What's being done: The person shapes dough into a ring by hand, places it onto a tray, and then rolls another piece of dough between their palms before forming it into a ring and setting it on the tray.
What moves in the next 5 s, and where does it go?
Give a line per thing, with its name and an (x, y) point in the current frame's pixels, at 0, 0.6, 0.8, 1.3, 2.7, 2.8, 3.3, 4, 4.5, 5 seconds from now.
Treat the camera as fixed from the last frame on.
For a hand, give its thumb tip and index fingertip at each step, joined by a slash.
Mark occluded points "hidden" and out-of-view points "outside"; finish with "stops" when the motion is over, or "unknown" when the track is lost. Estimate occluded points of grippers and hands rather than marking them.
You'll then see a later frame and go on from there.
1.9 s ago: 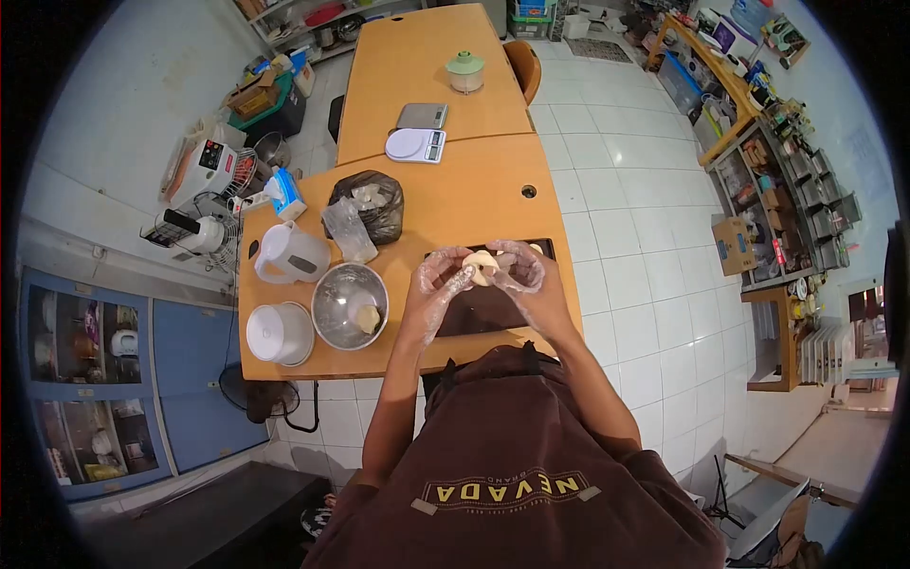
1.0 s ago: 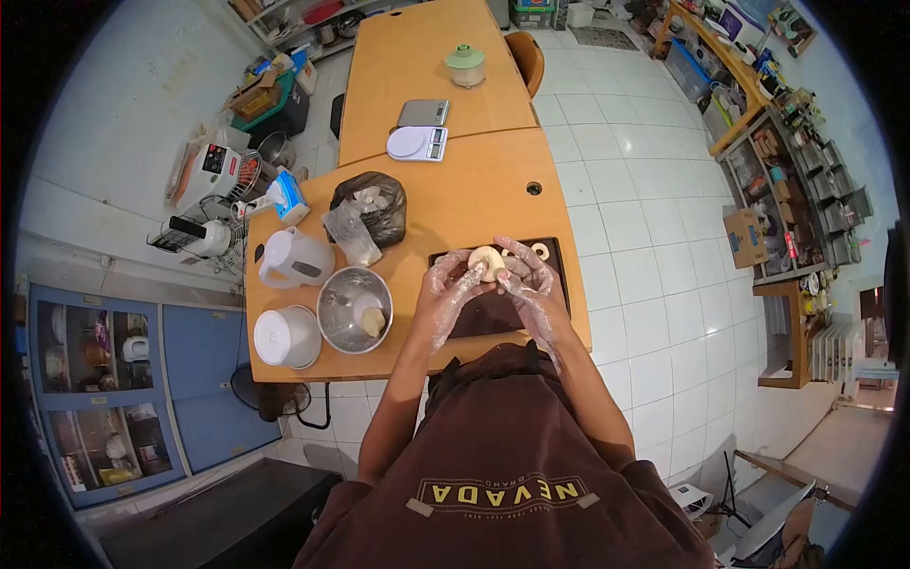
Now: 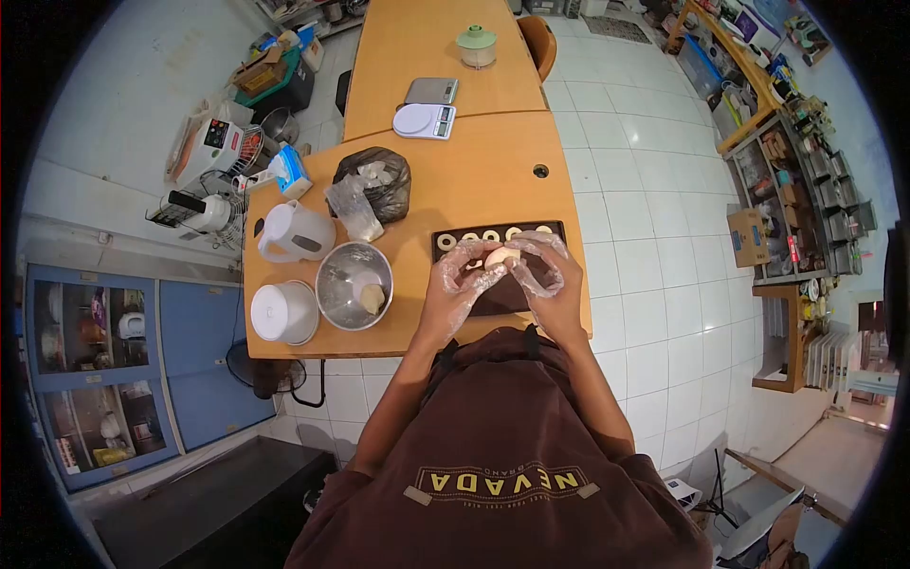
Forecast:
pale dough ring: (500, 259) (495, 266) (495, 269) (488, 270) (484, 265) stops
left hand: (497, 271)/(497, 247) (499, 276)/(496, 255) (500, 278)/(495, 258) (490, 280)/(484, 258) (477, 267)/(475, 252) (479, 268)/(481, 254) (477, 259)/(478, 251) (471, 253)/(476, 249) (475, 260)/(481, 255) (471, 254)/(476, 253)
right hand: (509, 261)/(512, 245) (514, 267)/(519, 255) (515, 269)/(520, 257) (508, 271)/(511, 255) (484, 273)/(491, 243) (484, 274)/(491, 242) (488, 267)/(493, 247) (490, 265)/(490, 248) (488, 261)/(486, 249) (482, 266)/(482, 248)

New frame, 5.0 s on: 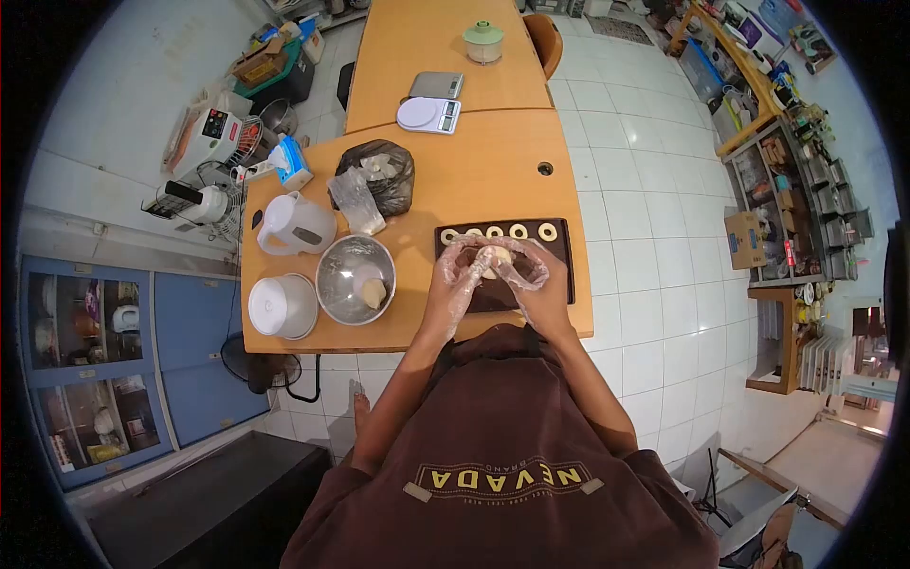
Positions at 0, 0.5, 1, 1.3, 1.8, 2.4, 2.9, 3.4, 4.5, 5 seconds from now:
pale dough ring: (493, 262) (498, 270) (497, 264) (490, 269) (490, 273) (490, 277) (485, 278) (492, 271) stops
right hand: (496, 261)/(496, 244) (501, 260)/(503, 240) (504, 263)/(502, 238) (499, 269)/(497, 252) (496, 265)/(494, 254) (499, 270)/(497, 258) (496, 279)/(498, 260) (502, 271)/(504, 250) (509, 272)/(513, 253) (513, 286)/(517, 248)

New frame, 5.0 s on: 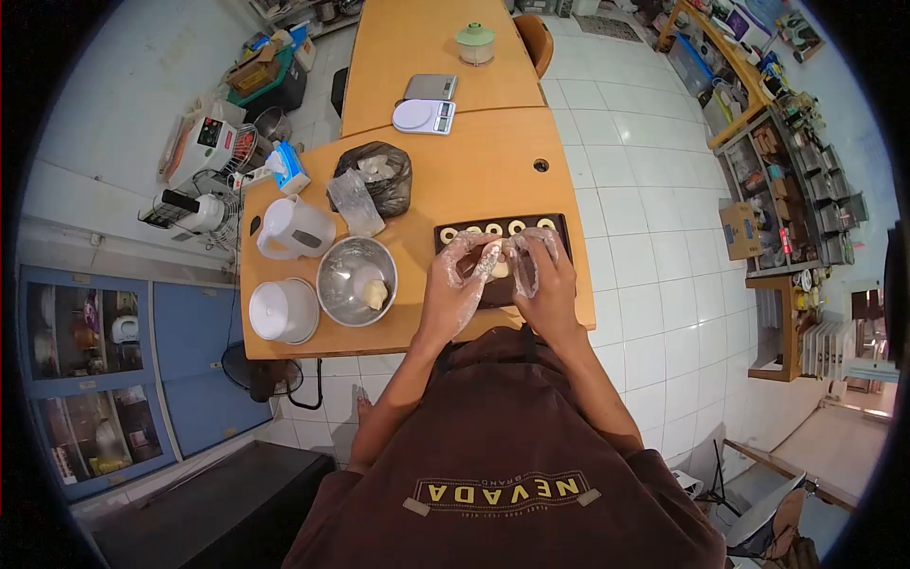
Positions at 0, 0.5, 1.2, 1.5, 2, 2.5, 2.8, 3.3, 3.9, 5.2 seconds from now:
right hand: (517, 275)/(520, 237) (515, 267)/(516, 234) (509, 246)/(510, 229) (506, 246)/(511, 233) (515, 248)/(515, 236) (509, 255)/(511, 234) (518, 250)/(520, 230) (512, 247)/(514, 229) (528, 261)/(530, 232) (518, 259)/(520, 238)

